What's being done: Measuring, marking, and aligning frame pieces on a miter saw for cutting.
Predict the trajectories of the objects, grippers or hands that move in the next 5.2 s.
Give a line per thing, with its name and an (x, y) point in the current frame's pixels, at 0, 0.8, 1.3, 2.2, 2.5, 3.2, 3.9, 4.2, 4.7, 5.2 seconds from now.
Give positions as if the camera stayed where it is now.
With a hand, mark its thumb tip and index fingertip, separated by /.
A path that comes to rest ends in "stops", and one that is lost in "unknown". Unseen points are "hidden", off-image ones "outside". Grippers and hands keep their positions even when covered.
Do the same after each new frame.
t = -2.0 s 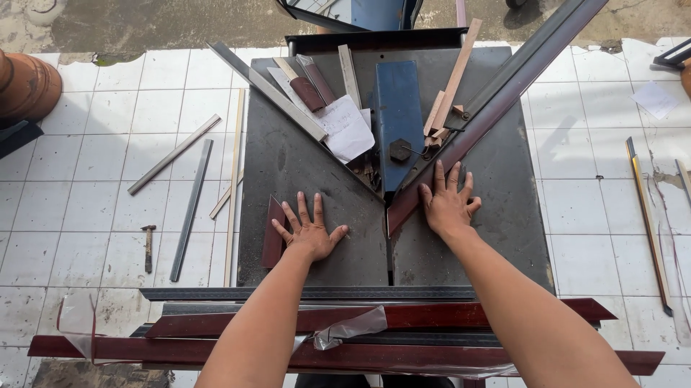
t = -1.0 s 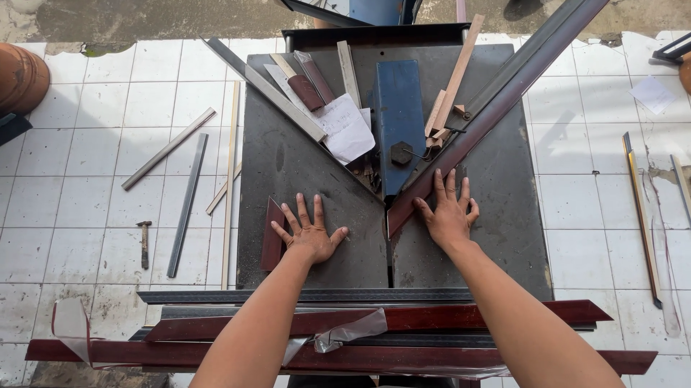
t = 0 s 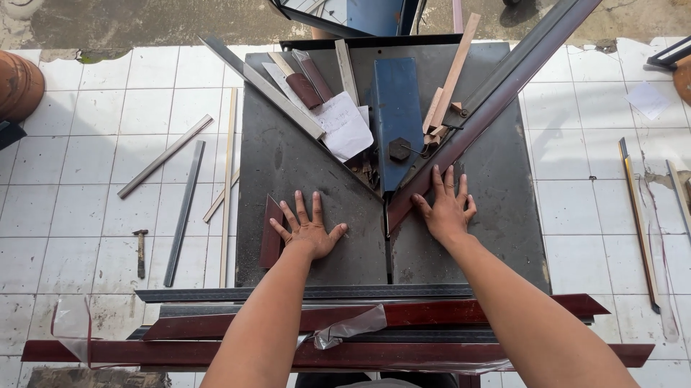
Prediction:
long maroon frame molding: (488, 112) (487, 139) (491, 140) (487, 122) (488, 120) (488, 119) (487, 117) (486, 116) (476, 92) (488, 119)
right hand: (415, 194)/(435, 168) (413, 233)/(409, 209) (415, 228)/(415, 215) (416, 198)/(438, 175) stops

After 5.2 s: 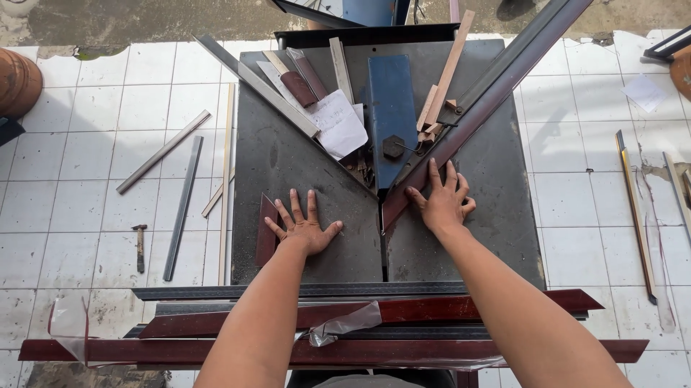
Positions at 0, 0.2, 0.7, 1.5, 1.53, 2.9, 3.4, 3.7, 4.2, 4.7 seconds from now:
long maroon frame molding: (483, 110) (484, 116) (482, 129) (482, 120) (483, 118) (480, 109) (474, 86) (471, 84) (480, 111) (481, 125)
left hand: (341, 221)/(311, 193) (341, 225)/(311, 197) (340, 223)/(310, 196) (339, 223)/(310, 195) (339, 223)/(310, 195) (340, 221)/(310, 194) (337, 195)/(308, 169) (337, 188)/(307, 162) (339, 222)/(309, 195) (338, 222)/(308, 194)
right hand: (411, 189)/(433, 162) (412, 201)/(431, 175) (415, 222)/(410, 206) (406, 208)/(417, 183) (407, 207)/(425, 179) (407, 191)/(432, 166) (404, 166)/(431, 139) (403, 159)/(429, 132) (405, 198)/(421, 170) (399, 219)/(404, 209)

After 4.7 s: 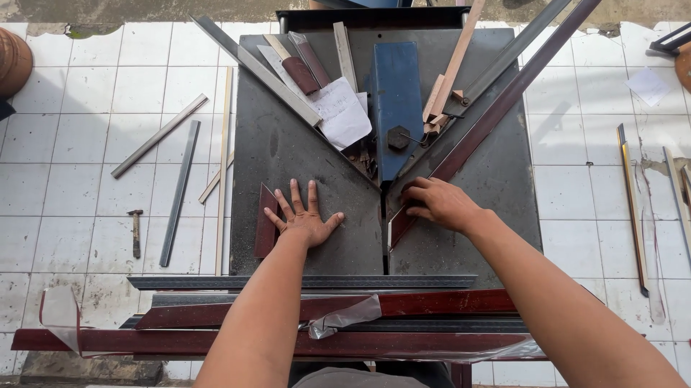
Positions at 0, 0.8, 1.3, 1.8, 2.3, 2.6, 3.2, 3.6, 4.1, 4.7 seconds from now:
long maroon frame molding: (491, 117) (490, 110) (489, 99) (491, 96) (493, 96) (492, 94) (491, 96) (490, 97) (483, 83) (485, 85)
right hand: (404, 212)/(409, 202) (411, 202)/(425, 180) (414, 186)/(433, 164) (416, 183)/(435, 161) (416, 184)/(434, 162) (417, 182)/(436, 160) (414, 183)/(435, 160) (415, 184)/(436, 160) (413, 166)/(434, 143) (413, 166)/(435, 143)

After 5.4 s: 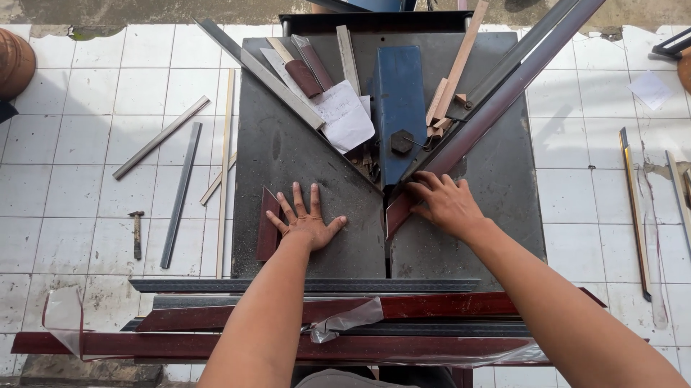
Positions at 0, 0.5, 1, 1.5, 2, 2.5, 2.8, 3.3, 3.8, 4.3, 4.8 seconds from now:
long maroon frame molding: (490, 112) (495, 121) (497, 112) (494, 103) (493, 103) (482, 74) (483, 73) (497, 96) (497, 99) (490, 86) (482, 66)
left hand: (345, 216)/(315, 187) (344, 215)/(314, 186) (345, 215)/(315, 186) (345, 214)/(315, 184) (344, 215)/(314, 186) (344, 172)/(315, 146) (345, 174)/(315, 147) (346, 211)/(316, 182) (345, 212)/(315, 183) (344, 195)/(315, 167) (345, 166)/(315, 139)
right hand: (412, 208)/(410, 186) (418, 212)/(412, 201) (416, 198)/(441, 173) (416, 188)/(439, 162) (415, 190)/(439, 163) (414, 149)/(437, 121) (415, 150)/(438, 123) (416, 186)/(441, 158) (416, 189)/(441, 161) (414, 173)/(440, 145) (413, 144)/(439, 116)

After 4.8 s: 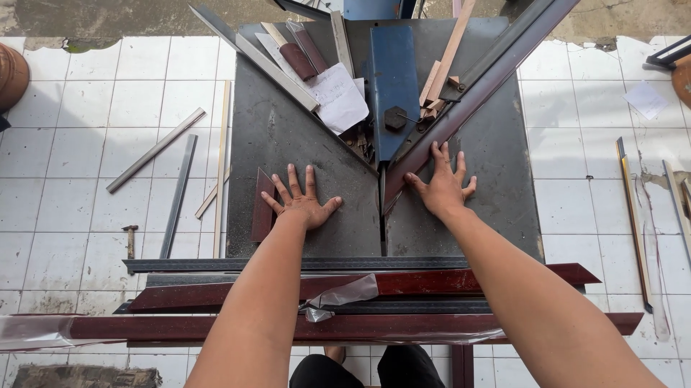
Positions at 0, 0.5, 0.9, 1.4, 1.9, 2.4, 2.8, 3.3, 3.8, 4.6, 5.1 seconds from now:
long maroon frame molding: (477, 99) (493, 131) (489, 141) (496, 142) (492, 125) (492, 122) stops
left hand: (340, 198)/(309, 170) (340, 240)/(309, 209) stops
right hand: (409, 176)/(435, 147) (412, 229)/(435, 201) (408, 235)/(397, 217) (406, 230)/(404, 220) (411, 210)/(436, 185) stops

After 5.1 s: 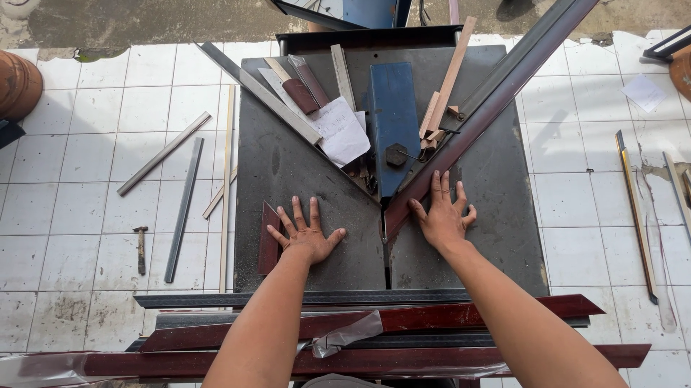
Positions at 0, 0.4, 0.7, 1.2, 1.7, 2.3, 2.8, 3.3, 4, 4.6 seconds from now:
long maroon frame molding: (486, 111) (486, 109) (474, 89) (483, 105) (485, 120) (490, 127) (489, 119) (485, 115) stops
left hand: (343, 228)/(313, 200) (343, 222)/(313, 194) (340, 188)/(311, 163) (343, 214)/(313, 187) (342, 229)/(312, 201) stops

